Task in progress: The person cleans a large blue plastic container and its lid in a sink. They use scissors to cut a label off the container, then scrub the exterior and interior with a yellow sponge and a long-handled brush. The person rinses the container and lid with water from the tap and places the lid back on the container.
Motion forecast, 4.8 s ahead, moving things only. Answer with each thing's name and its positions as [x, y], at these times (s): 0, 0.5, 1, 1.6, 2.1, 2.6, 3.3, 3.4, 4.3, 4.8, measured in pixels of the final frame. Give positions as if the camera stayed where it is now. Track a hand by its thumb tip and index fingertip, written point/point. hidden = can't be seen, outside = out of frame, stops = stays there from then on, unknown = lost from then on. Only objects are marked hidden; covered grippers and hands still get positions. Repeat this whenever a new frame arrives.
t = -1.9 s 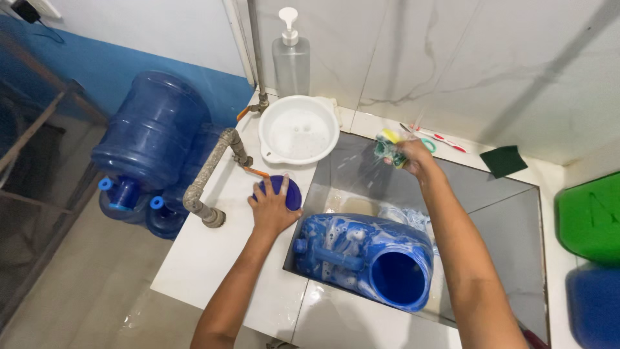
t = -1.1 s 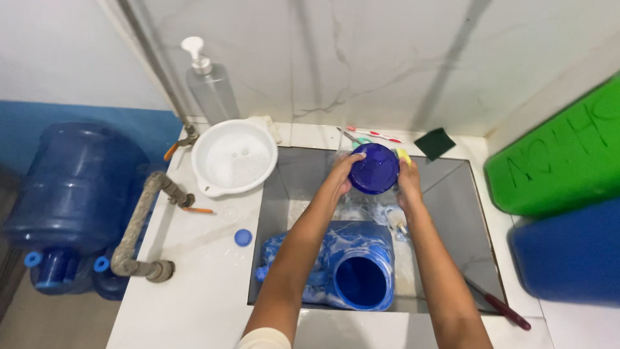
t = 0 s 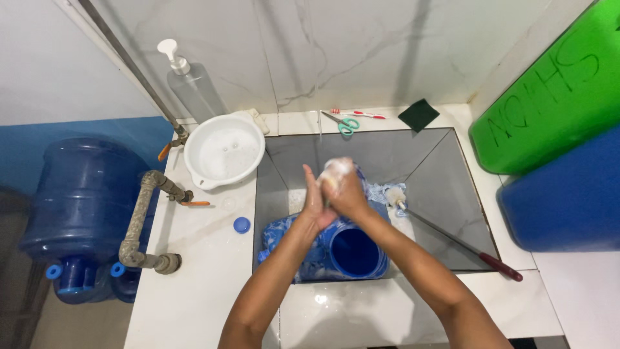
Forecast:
large blue plastic jerrycan with wide opening: [327, 248] [327, 248] [327, 248] [327, 248] [327, 248] [327, 248] [327, 248] [327, 248] [333, 197] [329, 197]
round dark blue lid: [341, 186] [337, 191] [317, 192] [304, 207] [229, 229] [229, 228] [220, 231] stops
yellow and green sponge: [333, 174] [335, 151] [340, 168] [306, 213] [255, 207] [252, 197] [290, 160] [302, 143] [316, 132] [270, 125]
left hand: [300, 165]/[347, 164] [316, 176]/[339, 175] [294, 167]/[309, 171] [285, 181]/[313, 190] [221, 217]/[208, 199] [239, 220]/[208, 201] [253, 224]/[222, 207] [305, 245]/[292, 218] [319, 187]/[304, 181] [317, 186]/[305, 181]
right hand: [330, 173]/[330, 167] [338, 163]/[340, 153] [332, 163]/[333, 161] [309, 208]/[308, 195] [256, 204]/[253, 197] [249, 189]/[248, 191] [292, 143]/[288, 152] [304, 132]/[299, 138] [314, 129]/[305, 130] [273, 123]/[273, 112]

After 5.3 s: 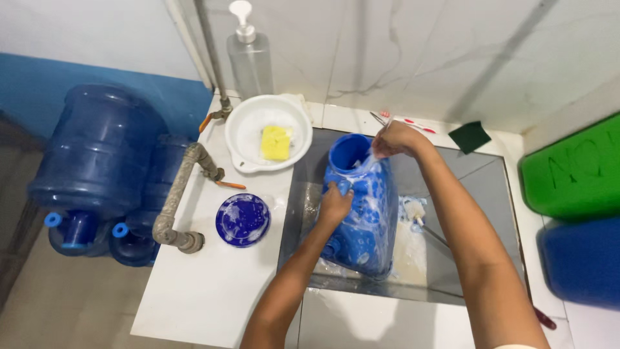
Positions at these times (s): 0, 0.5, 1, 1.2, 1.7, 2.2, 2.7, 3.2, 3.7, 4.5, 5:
large blue plastic jerrycan with wide opening: [359, 207] [376, 201] [380, 201] [384, 200] [380, 203] [392, 211] [409, 227] [408, 228] [404, 229] [400, 222] [426, 217]
long brush with dark red handle: [448, 248] [448, 248] [448, 248] [487, 260] outside outside [507, 261] [505, 254] [498, 258] [486, 229] outside
left hand: [350, 188]/[333, 182] [362, 180]/[351, 170] [365, 185]/[348, 183] [367, 185]/[349, 186] [370, 182]/[353, 181] [406, 197]/[391, 189] [415, 239]/[402, 223] [407, 241]/[396, 226] [400, 243]/[388, 227] [409, 227]/[392, 213] [448, 217]/[435, 207]
right hand: [380, 134]/[375, 141] [379, 144]/[374, 147] [499, 276]/[515, 266] [511, 290]/[524, 280] outside outside [515, 242]/[508, 262] [501, 250]/[502, 267] [492, 247]/[488, 261] [485, 212]/[482, 220] outside

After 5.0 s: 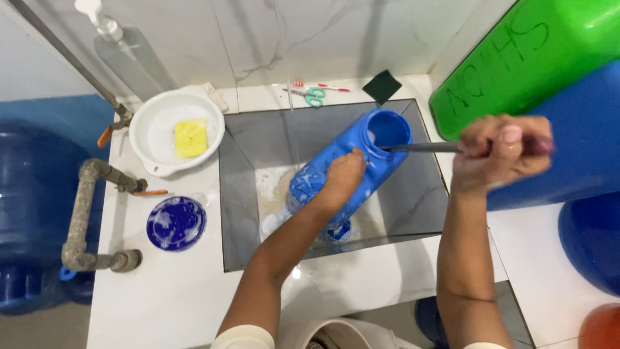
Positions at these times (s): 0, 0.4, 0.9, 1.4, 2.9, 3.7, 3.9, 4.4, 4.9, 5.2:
large blue plastic jerrycan with wide opening: [349, 170] [347, 181] [337, 187] [331, 185] [307, 174] [294, 173] [296, 172] [304, 169] [325, 167] [341, 163]
long brush with dark red handle: [441, 147] [401, 142] [380, 161] [377, 164] [411, 194] [392, 189] stops
red and white toothbrush: [323, 86] [323, 86] [323, 86] [323, 86] [323, 86] [323, 86] [320, 81] [335, 113] [371, 138] [376, 168]
left hand: [366, 164]/[354, 159] [357, 180]/[346, 169] [343, 193]/[329, 180] [336, 190]/[321, 179] [293, 160]/[281, 163] [273, 168]/[264, 171] [277, 165]/[267, 166] [292, 158]/[281, 162] [329, 158]/[319, 151] [342, 160]/[336, 150]
right hand: [562, 128]/[519, 127] [445, 64]/[416, 95] [431, 118]/[408, 137] [401, 146]/[390, 154] [441, 182]/[436, 187] [311, 89]/[307, 93] [333, 87]/[333, 82] [347, 128]/[340, 115] [372, 168]/[370, 146] [393, 195]/[382, 168]

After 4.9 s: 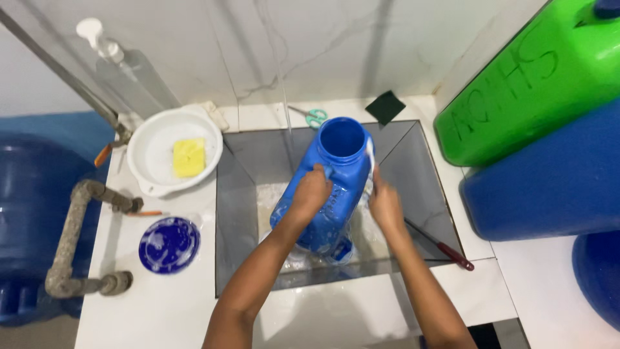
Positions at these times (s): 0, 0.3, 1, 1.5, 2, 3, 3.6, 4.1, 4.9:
large blue plastic jerrycan with wide opening: [325, 188] [341, 185] [336, 198] [313, 189] [301, 194] [297, 201] [301, 189] [323, 172] [316, 178]
red and white toothbrush: [372, 160] [378, 192] [400, 173] [346, 105] [334, 105] stops
left hand: [329, 179]/[319, 171] [343, 182]/[336, 171] [328, 200]/[325, 188] [290, 185]/[281, 181] [281, 186]/[268, 187] [285, 198]/[273, 194] [283, 179]/[274, 168] [316, 155]/[311, 140] [308, 168]/[321, 150]
right hand: [374, 190]/[371, 167] [395, 220]/[384, 191] [413, 191]/[402, 179] [361, 120]/[351, 109] [284, 128]/[283, 136] [287, 109]/[280, 118] [286, 117]/[283, 125] [286, 116]/[279, 124] [289, 117]/[285, 122]

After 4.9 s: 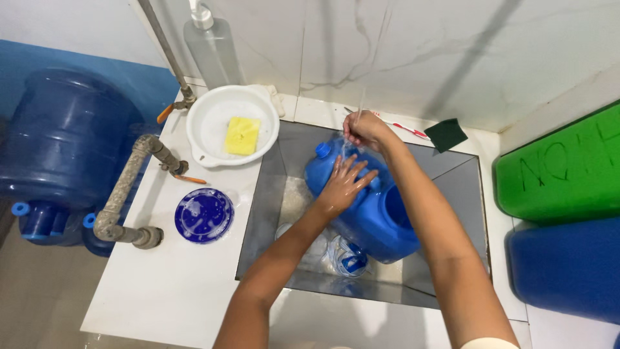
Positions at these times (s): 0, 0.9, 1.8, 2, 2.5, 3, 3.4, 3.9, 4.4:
large blue plastic jerrycan with wide opening: [363, 200] [330, 219] [353, 199] [370, 198] [376, 210] [375, 211] [351, 209] [353, 234] [316, 194]
left hand: [357, 187]/[377, 172] [303, 208]/[290, 198] [346, 171]/[337, 156] [369, 181]/[366, 165] [383, 198]/[394, 182] [378, 191]/[377, 167] [349, 186]/[336, 181] [312, 215]/[316, 211] [242, 257]/[266, 251]
right hand: [350, 130]/[346, 134] [351, 147]/[350, 150] [350, 136]/[343, 145] [348, 127]/[341, 132] [346, 139]/[340, 141] [352, 137]/[346, 145] [351, 135]/[344, 138] [337, 208]/[338, 178] [339, 72]/[345, 35]

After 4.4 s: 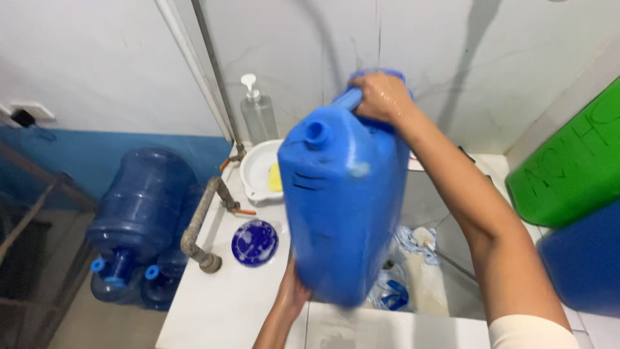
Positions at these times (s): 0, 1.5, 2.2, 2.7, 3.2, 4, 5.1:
large blue plastic jerrycan with wide opening: [343, 192] [299, 198] [400, 210] [424, 169] [389, 227] [360, 222] [364, 215]
left hand: [289, 256]/[307, 255] [210, 262]/[225, 252] [329, 195]/[317, 166] [485, 161]/[466, 114] [368, 200]/[355, 188] [340, 209]/[329, 202] [356, 193]/[347, 187]
right hand: [348, 101]/[350, 81] [347, 102]/[359, 99] [429, 203]/[423, 203] [417, 205]/[411, 205] [403, 191]/[418, 173] [364, 152]/[360, 162] [367, 153]/[365, 158]

